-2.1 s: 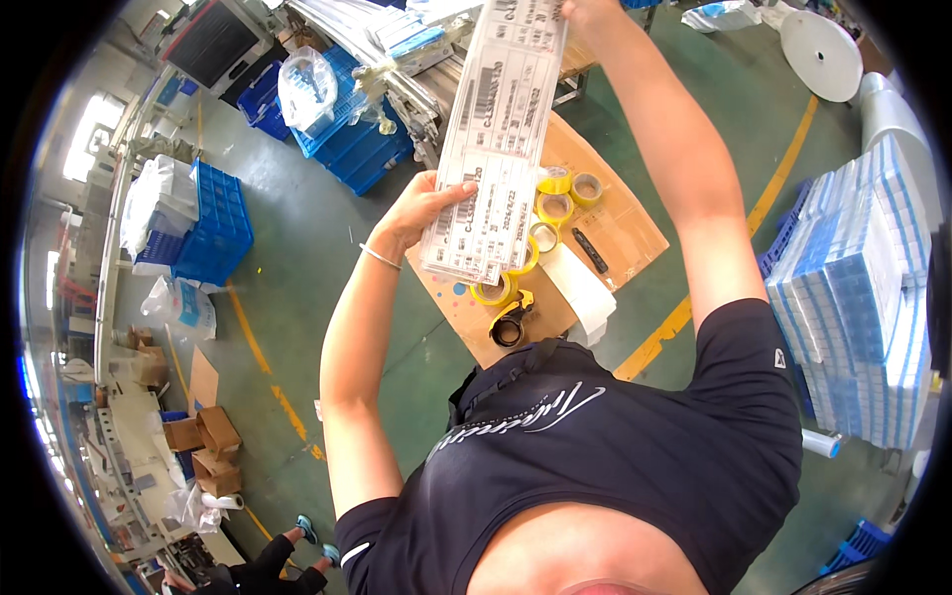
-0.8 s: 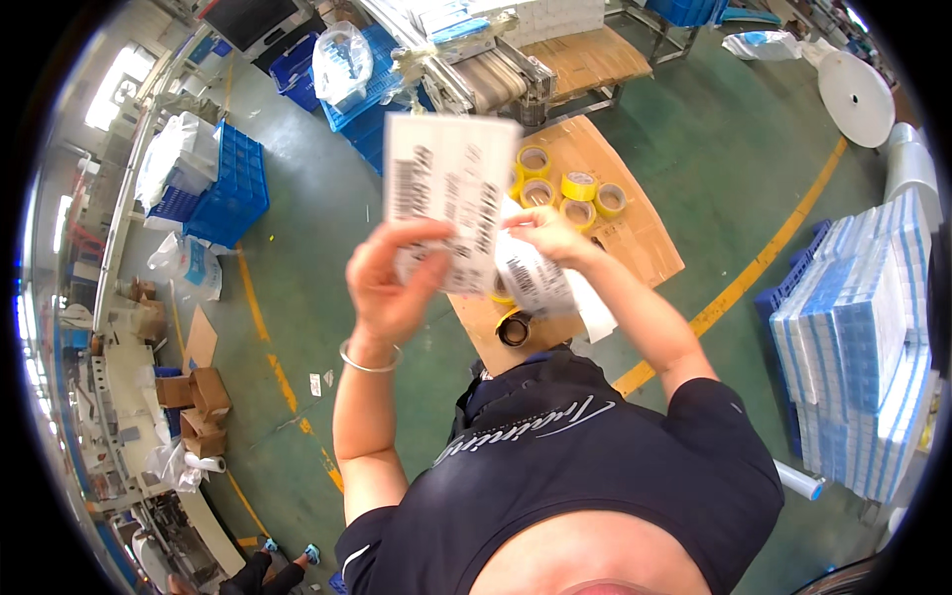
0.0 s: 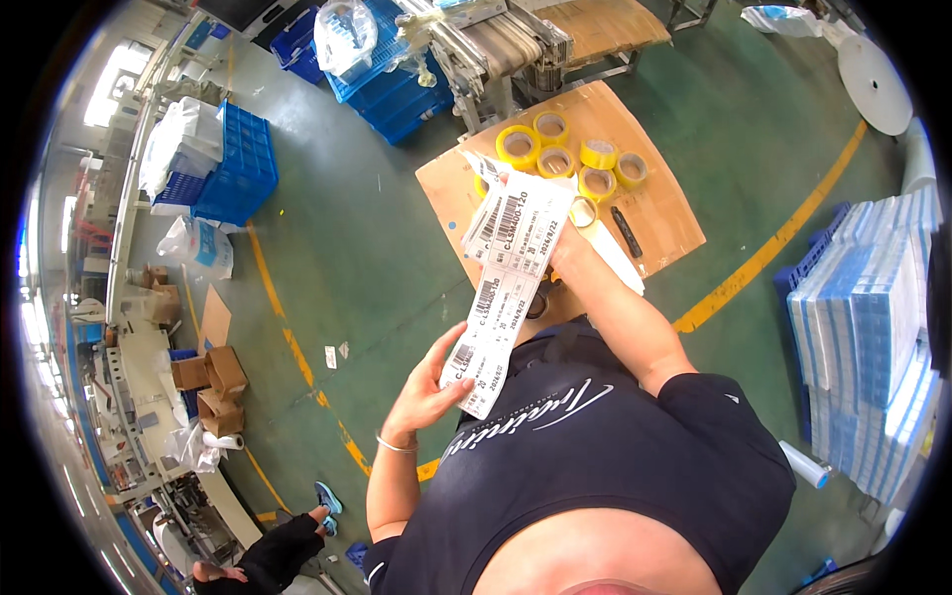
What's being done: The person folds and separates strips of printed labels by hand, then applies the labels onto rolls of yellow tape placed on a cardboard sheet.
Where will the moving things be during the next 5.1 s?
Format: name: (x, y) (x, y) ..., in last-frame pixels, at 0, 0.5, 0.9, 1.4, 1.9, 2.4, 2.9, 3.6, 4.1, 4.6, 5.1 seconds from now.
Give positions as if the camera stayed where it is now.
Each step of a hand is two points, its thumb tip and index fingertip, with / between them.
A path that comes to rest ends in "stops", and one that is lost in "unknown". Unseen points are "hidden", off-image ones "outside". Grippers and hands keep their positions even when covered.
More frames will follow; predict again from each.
bundle of printed label strips: (509, 283) (506, 258) (472, 213) (459, 201) (458, 183) (457, 223) (467, 234) (517, 185) (535, 214) (555, 231) (547, 240)
left hand: (470, 382)/(459, 327) (501, 261)/(485, 244) (455, 203)/(453, 199) (438, 194)/(422, 195) (483, 216)/(495, 203) (408, 185)/(417, 163) (398, 188)/(403, 170) (537, 231)/(546, 217) (546, 262)/(567, 243) (548, 251)/(576, 252) (546, 289)/(551, 263)
right hand: (515, 179)/(501, 184) (518, 225)/(493, 214) (506, 240)/(523, 187) (487, 239)/(485, 211) (475, 175)/(473, 161) (500, 266)/(483, 247) (555, 292)/(549, 288) (575, 201)/(552, 187) (554, 219)/(485, 177) (548, 239)/(520, 189) (569, 274)/(559, 257)

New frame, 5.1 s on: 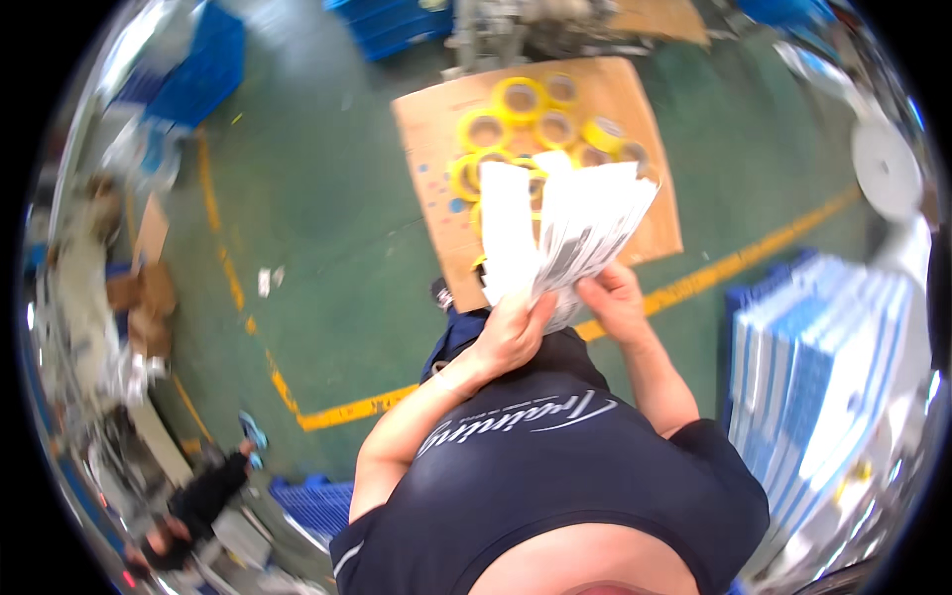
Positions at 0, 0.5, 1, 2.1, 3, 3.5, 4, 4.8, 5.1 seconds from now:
bundle of printed label strips: (565, 238) (727, 319) (612, 210) (568, 217) (574, 209) (569, 209) (570, 208) (638, 154) (654, 95)
stack of white label strips: (689, 290) (689, 290) (689, 290) (689, 290) (594, 150) (585, 163) (579, 158) hidden hidden
yellow tape roll: (579, 189) (579, 189) (578, 183) (533, 146) stops
left hand: (552, 295)/(565, 267) (609, 352)/(608, 353) (584, 216)/(580, 202) (557, 244)/(561, 224) (561, 213)/(553, 190) (560, 214)/(551, 193) (562, 210)/(549, 191) (640, 182)/(639, 169) (668, 68)/(662, 54)
right hand: (581, 284)/(572, 259) (751, 304)/(761, 292) (622, 212)/(619, 208) (575, 204)/(573, 202) (584, 203)/(587, 201) (577, 204)/(585, 200) (574, 203)/(580, 201) (655, 160)/(652, 147) (672, 192)/(648, 145)

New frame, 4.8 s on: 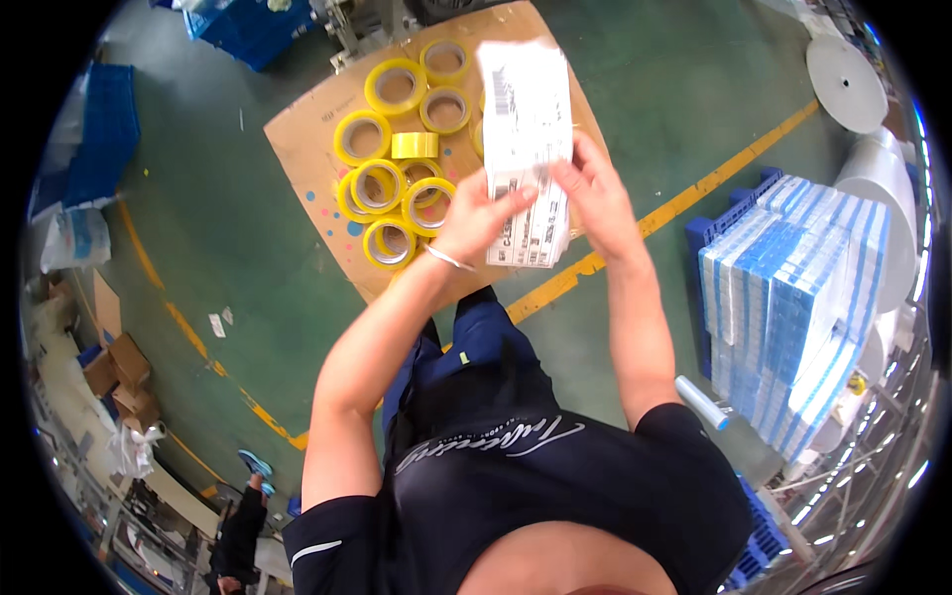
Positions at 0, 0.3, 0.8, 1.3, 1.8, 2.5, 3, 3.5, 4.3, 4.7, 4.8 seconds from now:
bundle of printed label strips: (527, 156) (502, 108) (415, 236) (308, 198) (279, 237) (335, 284) (417, 289) (313, 294) (462, 155) (454, 152) (471, 180)
left hand: (535, 195)/(535, 171) (517, 54)/(509, 23) (324, 70)/(409, 13) (166, 93)/(224, 27) (119, 162)/(172, 74) (232, 187)/(258, 127) (391, 283)/(410, 255) (174, 241)/(197, 188) (441, 111)/(453, 105) (450, 153)/(461, 145) (480, 180)/(491, 164)
right hand: (549, 166)/(547, 138) (553, 271)/(519, 175) (485, 305)/(435, 258) (482, 309)/(459, 285) (467, 346)/(443, 327) (496, 335)/(467, 315) (500, 264)/(443, 264) (518, 329)/(491, 305) (528, 260)/(532, 249) (523, 125)/(524, 98) (506, 123)/(502, 95)

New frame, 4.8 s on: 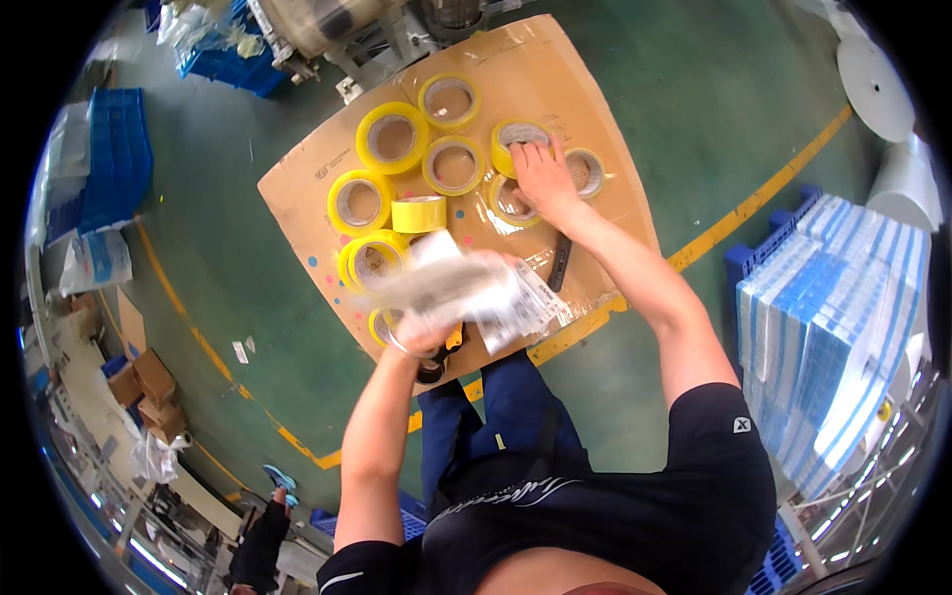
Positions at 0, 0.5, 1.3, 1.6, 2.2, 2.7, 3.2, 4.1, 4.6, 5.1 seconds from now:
bundle of printed label strips: (469, 290) (574, 355) (560, 355) (572, 306) (492, 213) (483, 186) (491, 202) (476, 203) (489, 200) (489, 200)
yellow tape roll: (521, 149) (525, 107) (373, 194) (377, 188) stops
yellow tape roll: (513, 199) (513, 199) (513, 199) (513, 199) (513, 199) (513, 199) (537, 147) (470, 125) (467, 148) (470, 152)
yellow tape roll: (454, 165) (454, 165) (454, 165) (461, 159) (538, 81) stops
yellow tape roll: (448, 101) (448, 101) (448, 101) (448, 101) (431, 106) (481, 68) stops
left hand: (480, 289)/(493, 266) (540, 356)/(559, 326) (537, 363)/(560, 332) (535, 310)/(552, 281) (494, 214)/(506, 197) (462, 123)/(459, 122) (459, 124)/(432, 129) (443, 152)/(434, 151) (457, 141)/(424, 149) (465, 155)/(436, 152)
right hand: (521, 179)/(513, 145) (526, 130)/(516, 94) (425, 194)/(395, 177) (481, 177)/(468, 161) (468, 112)/(458, 94) (505, 84)/(493, 72) (484, 154)/(475, 135) (482, 159)/(468, 135) (482, 180)/(476, 155) (490, 164)/(498, 144)

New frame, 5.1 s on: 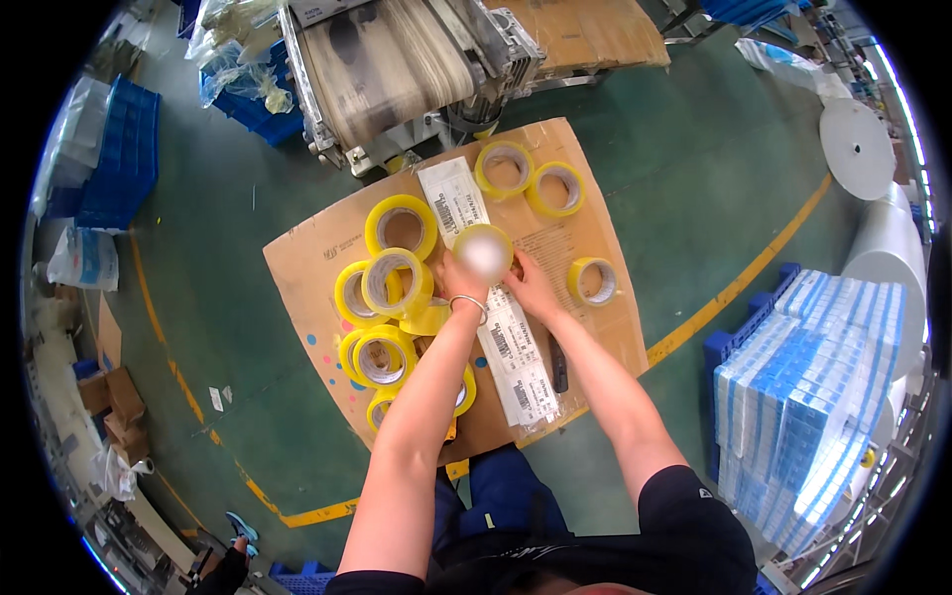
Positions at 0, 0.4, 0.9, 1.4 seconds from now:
thin yellow tape roll: (592, 281) (591, 284) (571, 267) (498, 313)
left hand: (477, 257)/(447, 249) (464, 368)/(449, 337) (361, 511)/(352, 501) (359, 538)/(353, 532)
right hand: (500, 271)/(509, 249) (578, 302)/(591, 275) (577, 281)/(577, 275) (514, 335)/(512, 327)

